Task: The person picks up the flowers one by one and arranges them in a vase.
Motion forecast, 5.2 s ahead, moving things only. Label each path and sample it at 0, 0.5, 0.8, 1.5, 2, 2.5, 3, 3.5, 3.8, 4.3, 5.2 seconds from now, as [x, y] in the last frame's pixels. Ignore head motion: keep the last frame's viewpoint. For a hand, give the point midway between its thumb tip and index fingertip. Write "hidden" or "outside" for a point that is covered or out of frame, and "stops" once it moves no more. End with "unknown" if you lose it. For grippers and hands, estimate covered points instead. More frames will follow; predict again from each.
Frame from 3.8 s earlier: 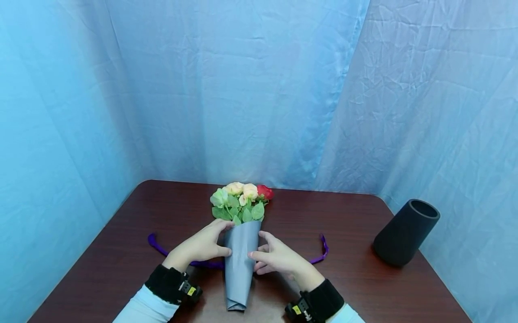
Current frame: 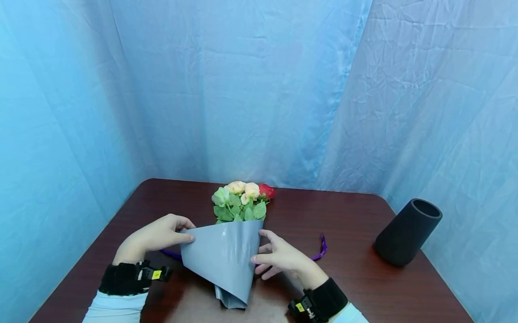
grey and pale green wrapping paper: [228, 260] [228, 260] [229, 260] [237, 263] [245, 269] [248, 273] [249, 273] [249, 273] [250, 272] [252, 272] [262, 275]
left hand: [197, 236] [196, 236] [198, 230] [220, 226] [238, 238] [246, 247] [249, 253] [249, 253] [247, 248] [248, 254] [255, 269]
right hand: [258, 242] [260, 239] [263, 234] [270, 222] [265, 228] [256, 240] [257, 246] [261, 248] [265, 242] [281, 236] [316, 267]

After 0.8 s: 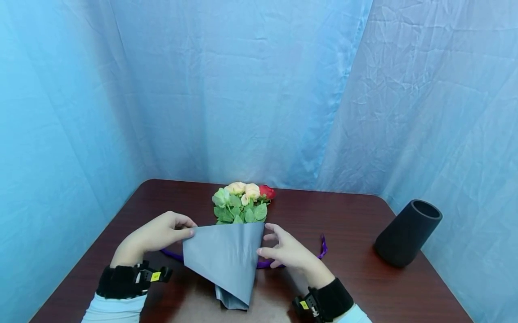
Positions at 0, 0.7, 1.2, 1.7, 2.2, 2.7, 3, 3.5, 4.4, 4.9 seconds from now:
grey and pale green wrapping paper: [230, 261] [238, 263] [245, 270] [248, 273] [249, 273] [250, 273] [250, 272] [252, 272] [262, 275] [261, 275]
left hand: [199, 231] [220, 227] [238, 239] [247, 247] [250, 253] [250, 253] [248, 248] [249, 254] [256, 270] [259, 273]
right hand: [263, 235] [271, 223] [265, 228] [257, 241] [258, 247] [261, 248] [266, 242] [282, 236] [316, 268] [319, 283]

